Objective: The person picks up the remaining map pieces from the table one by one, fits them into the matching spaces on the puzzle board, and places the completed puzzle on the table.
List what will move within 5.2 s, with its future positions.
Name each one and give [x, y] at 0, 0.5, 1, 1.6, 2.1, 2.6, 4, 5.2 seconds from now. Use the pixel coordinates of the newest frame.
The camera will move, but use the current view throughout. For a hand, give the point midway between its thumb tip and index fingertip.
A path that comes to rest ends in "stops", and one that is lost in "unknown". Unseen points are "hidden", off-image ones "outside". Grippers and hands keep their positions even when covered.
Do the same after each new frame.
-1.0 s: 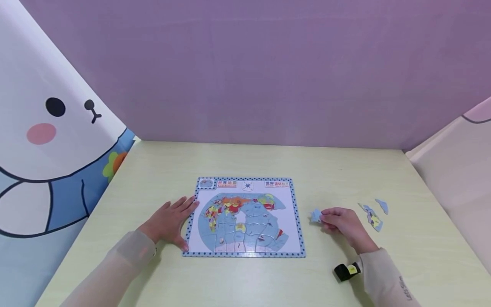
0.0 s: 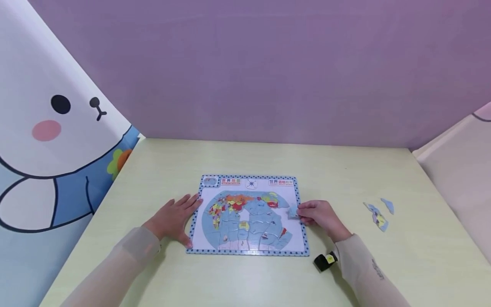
small blue puzzle piece: [292, 213] [284, 211] [278, 211] [269, 211] [261, 213] [252, 212] [246, 215] [244, 215]
right hand: [296, 211] [287, 210] [281, 210] [271, 210] [263, 211] [254, 211] [246, 213] [243, 214]

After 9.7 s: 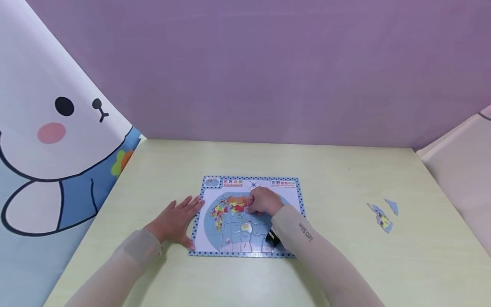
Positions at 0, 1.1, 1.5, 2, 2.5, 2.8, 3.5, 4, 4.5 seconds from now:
right hand: [247, 211] [247, 210] [256, 202] [291, 195] [307, 195] [312, 196] [335, 201] [339, 203] [346, 207]

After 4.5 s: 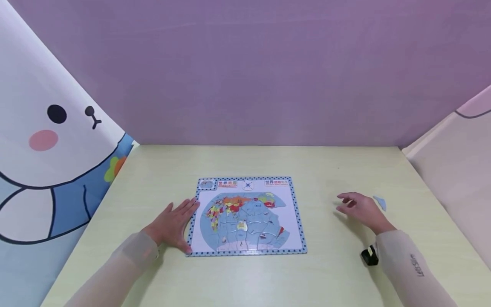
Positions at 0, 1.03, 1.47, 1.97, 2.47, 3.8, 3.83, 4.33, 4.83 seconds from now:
right hand: [336, 205] [364, 214] [376, 216] [382, 212] [378, 217] [364, 215] stops

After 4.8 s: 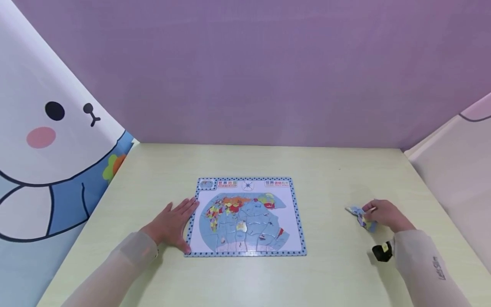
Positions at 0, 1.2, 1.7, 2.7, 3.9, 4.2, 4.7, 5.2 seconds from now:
long blue and yellow puzzle piece: hidden [348, 216] [341, 215] [323, 213] [311, 213] [310, 213] [305, 213] [302, 214]

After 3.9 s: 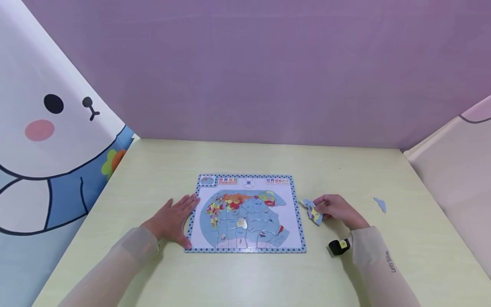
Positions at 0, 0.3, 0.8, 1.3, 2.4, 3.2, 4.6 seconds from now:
long blue and yellow puzzle piece: [312, 211] [311, 212] [306, 211] [302, 212] [295, 214] [289, 216] [283, 217]
right hand: [313, 208] [312, 208] [306, 208] [303, 208] [295, 211] [289, 211] [284, 212]

